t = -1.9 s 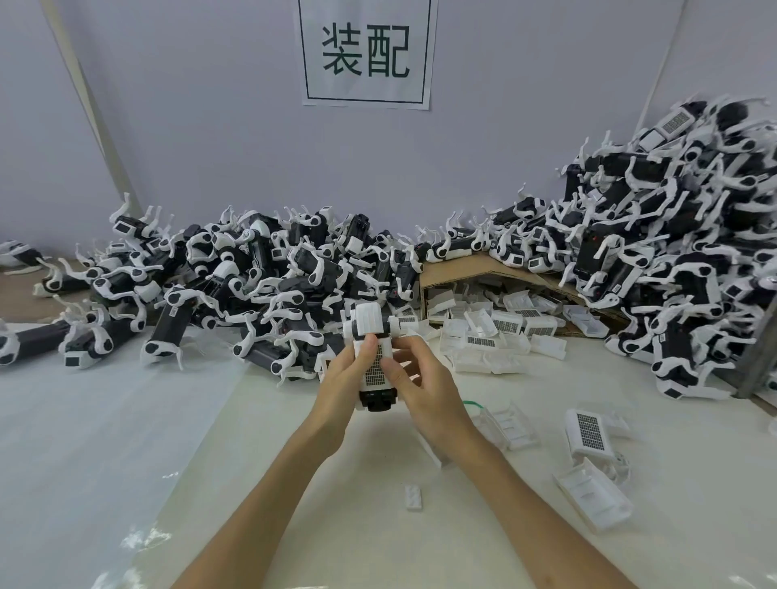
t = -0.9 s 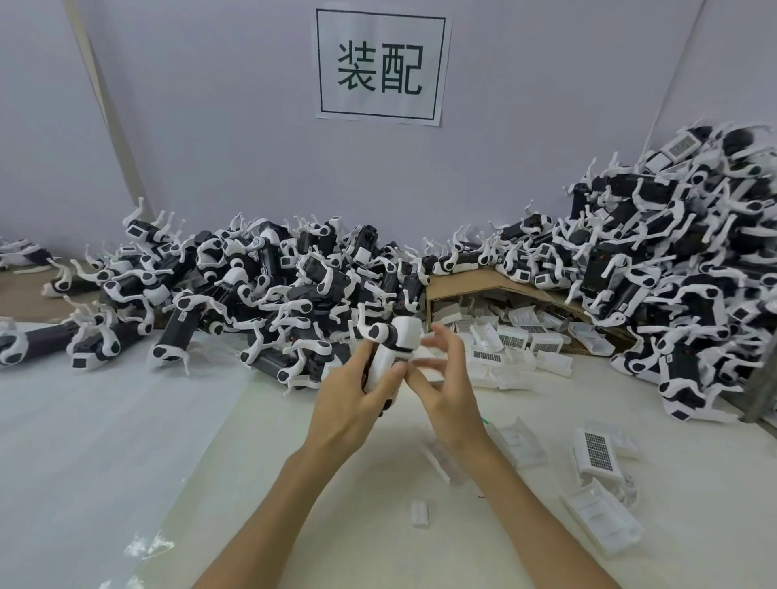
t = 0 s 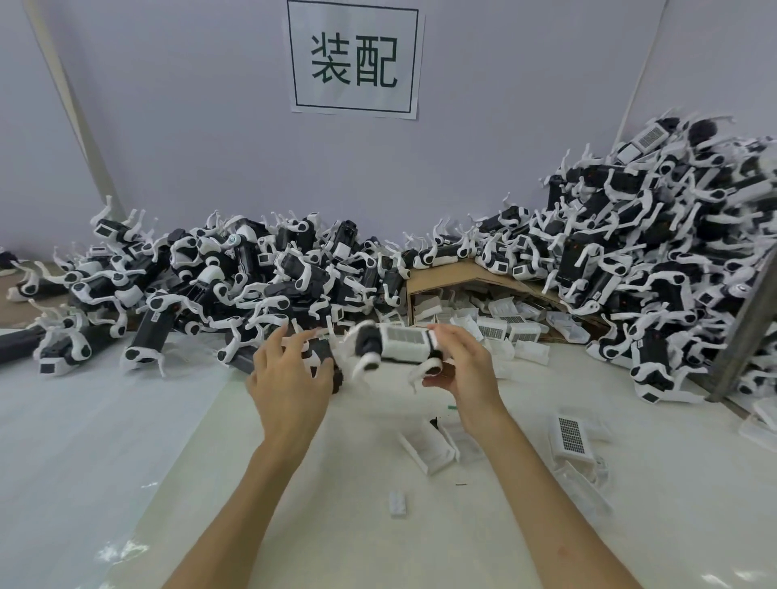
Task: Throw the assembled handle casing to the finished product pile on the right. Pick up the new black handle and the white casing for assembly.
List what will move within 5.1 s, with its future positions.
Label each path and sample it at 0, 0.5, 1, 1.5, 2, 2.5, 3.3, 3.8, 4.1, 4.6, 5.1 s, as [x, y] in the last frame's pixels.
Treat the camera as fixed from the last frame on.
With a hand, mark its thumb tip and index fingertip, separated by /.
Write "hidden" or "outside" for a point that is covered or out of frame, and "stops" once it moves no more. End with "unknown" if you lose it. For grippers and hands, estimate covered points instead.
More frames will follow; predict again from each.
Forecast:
assembled black and white handle: [398, 347] [366, 361] [755, 8] hidden hidden hidden hidden hidden hidden hidden hidden
black handle with white legs: hidden hidden hidden hidden [291, 332] [332, 325] [339, 362] [342, 370] [311, 372] [320, 389] [323, 387]
black handle with white legs: hidden hidden [351, 359] [351, 359] [351, 359] [351, 359] [351, 359] [368, 381] [352, 371] stops
white casing with grille: [427, 447] [427, 447] [427, 447] [427, 447] [427, 447] [427, 447] [427, 447] [427, 447] [427, 447] [426, 452] [381, 390]
left hand: [326, 355]/[314, 329] [313, 398]/[302, 345] [328, 386]/[306, 346] [318, 377]/[294, 345] [302, 343]/[305, 336] [324, 338]/[327, 339] [327, 344]/[333, 340] [302, 331]/[309, 332] [274, 336]/[284, 340] [314, 349]/[330, 362] [311, 352]/[336, 364]
right hand: [433, 332]/[423, 330] [403, 336]/[384, 336] [586, 53]/[574, 60] [402, 335]/[387, 334] [404, 376]/[389, 381] [377, 376]/[385, 331] [366, 371]/[360, 364] [349, 400]/[357, 360] [383, 382]/[371, 367] [383, 431]/[415, 436] [392, 352]/[376, 379]

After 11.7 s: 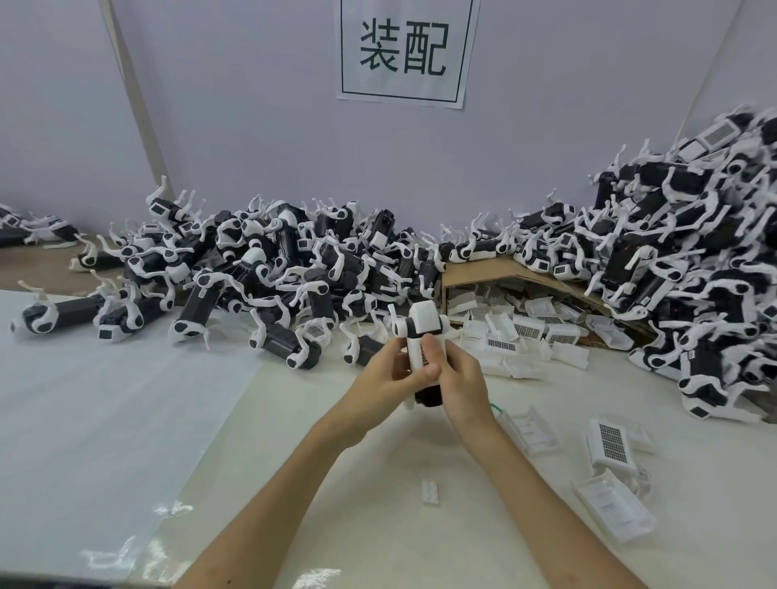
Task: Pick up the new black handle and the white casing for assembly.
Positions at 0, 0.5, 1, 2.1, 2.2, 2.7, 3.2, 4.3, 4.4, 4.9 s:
black handle with white legs: [422, 352] [425, 349] [403, 350] [405, 346] [407, 343] [410, 344] [412, 345] [415, 369] [423, 368] [708, 38]
white casing with grille: [424, 356] [426, 356] [406, 362] hidden hidden hidden [413, 352] [414, 366] [423, 364] [719, 29]
right hand: [425, 332]/[407, 349] [429, 326]/[412, 347] [432, 331]/[432, 360] [394, 361]/[392, 360] [397, 358]/[391, 359] [393, 359]/[398, 361] [419, 339]/[406, 343] [449, 340]/[439, 339] [458, 335]/[447, 328] [748, 69]/[699, 100]

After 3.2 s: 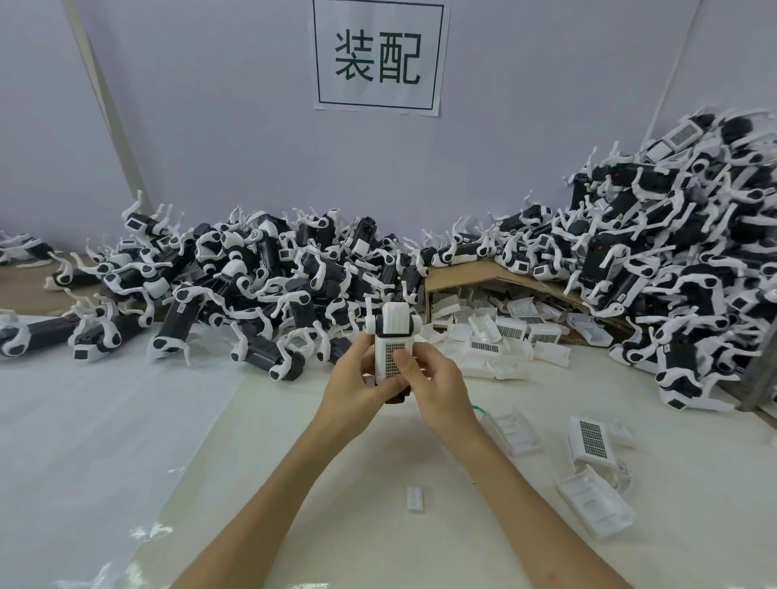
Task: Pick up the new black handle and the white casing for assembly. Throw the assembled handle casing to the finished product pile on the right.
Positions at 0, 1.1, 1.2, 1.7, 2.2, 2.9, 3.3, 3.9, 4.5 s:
black handle with white legs: [392, 352] [396, 376] [403, 374] [659, 46] hidden hidden hidden hidden hidden
black handle with white legs: [349, 356] [349, 356] [349, 356] [349, 356] [358, 358] [362, 371] [377, 356] [390, 347] [386, 342]
white casing with grille: [393, 359] [394, 373] [404, 371] [670, 38] hidden hidden hidden hidden hidden
white casing with grille: hidden [480, 438] [480, 438] [480, 438] [480, 438] [480, 438] [461, 421] [443, 345] [409, 359]
left hand: [406, 365]/[398, 347] [363, 325]/[386, 352] [343, 332]/[361, 345] [366, 390]/[351, 342] [370, 389]/[365, 351] [372, 394]/[384, 358] [382, 361]/[386, 332] [368, 341]/[381, 341] [373, 337]/[383, 335]
right hand: [398, 346]/[387, 350] [428, 346]/[419, 345] [436, 340]/[426, 334] [698, 75]/[656, 105] [479, 294]/[467, 288] [436, 388]/[453, 378] [448, 397]/[434, 395] [441, 346]/[453, 354] [407, 351]/[413, 351]

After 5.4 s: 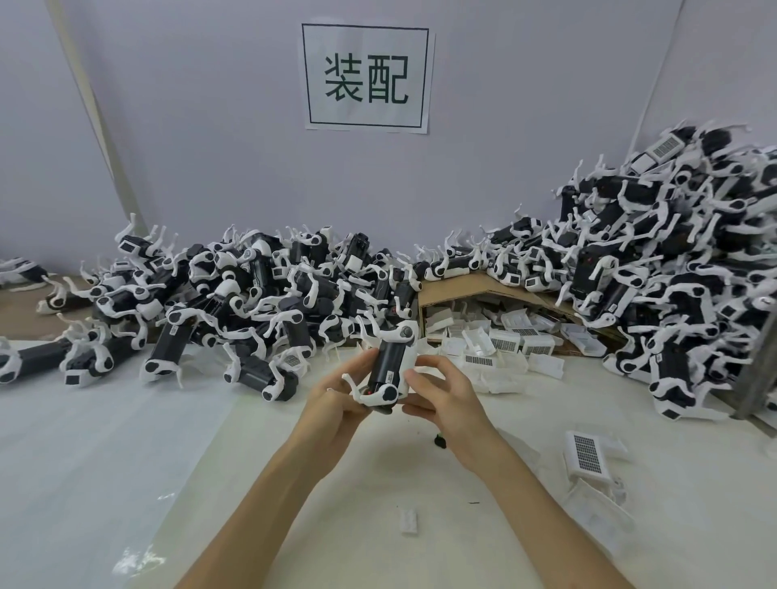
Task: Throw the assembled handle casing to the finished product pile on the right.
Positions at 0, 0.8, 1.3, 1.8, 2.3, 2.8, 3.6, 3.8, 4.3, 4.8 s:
black handle with white legs: [388, 367] [393, 367] [406, 365] [417, 361] [418, 363] [397, 377] [386, 373] [387, 370] [407, 381] [403, 383]
white casing with grille: [409, 368] [414, 367] [419, 356] [428, 354] [423, 357] [397, 379] [389, 373] [389, 370] [407, 388] [404, 389]
left hand: [362, 413]/[382, 355] [375, 411]/[387, 354] [409, 410]/[409, 360] [404, 407]/[408, 355] [371, 370]/[395, 368] [391, 378]/[399, 393] [397, 382]/[394, 374] [402, 381]/[393, 370] [411, 398]/[403, 384] [407, 395]/[404, 374]
right hand: [403, 370]/[407, 363] [413, 366]/[409, 366] [422, 356]/[394, 362] [436, 346]/[398, 347] [430, 348]/[402, 353] [395, 374]/[388, 364] [395, 374]/[382, 378] [399, 370]/[384, 377] [400, 373]/[392, 365] [402, 368]/[390, 372]

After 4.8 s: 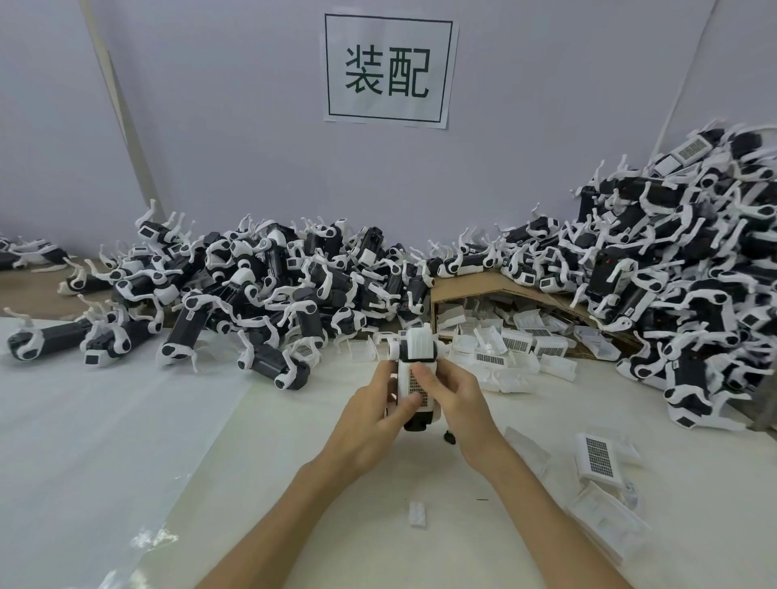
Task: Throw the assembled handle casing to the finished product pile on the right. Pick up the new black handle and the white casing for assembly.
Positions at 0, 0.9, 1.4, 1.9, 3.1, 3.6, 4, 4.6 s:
black handle with white legs: [416, 378] [412, 374] [410, 374] [412, 393] hidden hidden hidden hidden
black handle with white legs: [273, 363] [273, 363] [273, 363] [273, 363] [273, 363] [273, 363] [292, 368] [361, 361]
left hand: [420, 390]/[417, 368] [423, 393]/[413, 361] [422, 384]/[411, 364] [405, 373]/[415, 401] [319, 337]/[354, 354] [291, 346]/[264, 345] [325, 367]/[329, 378] [328, 362]/[326, 367]
right hand: [415, 363]/[403, 366] [410, 370]/[404, 355] [414, 364]/[403, 372] [430, 358]/[418, 354] [471, 273]/[465, 272] [412, 401]/[404, 389] [410, 408]/[400, 404] [479, 431]/[477, 391]

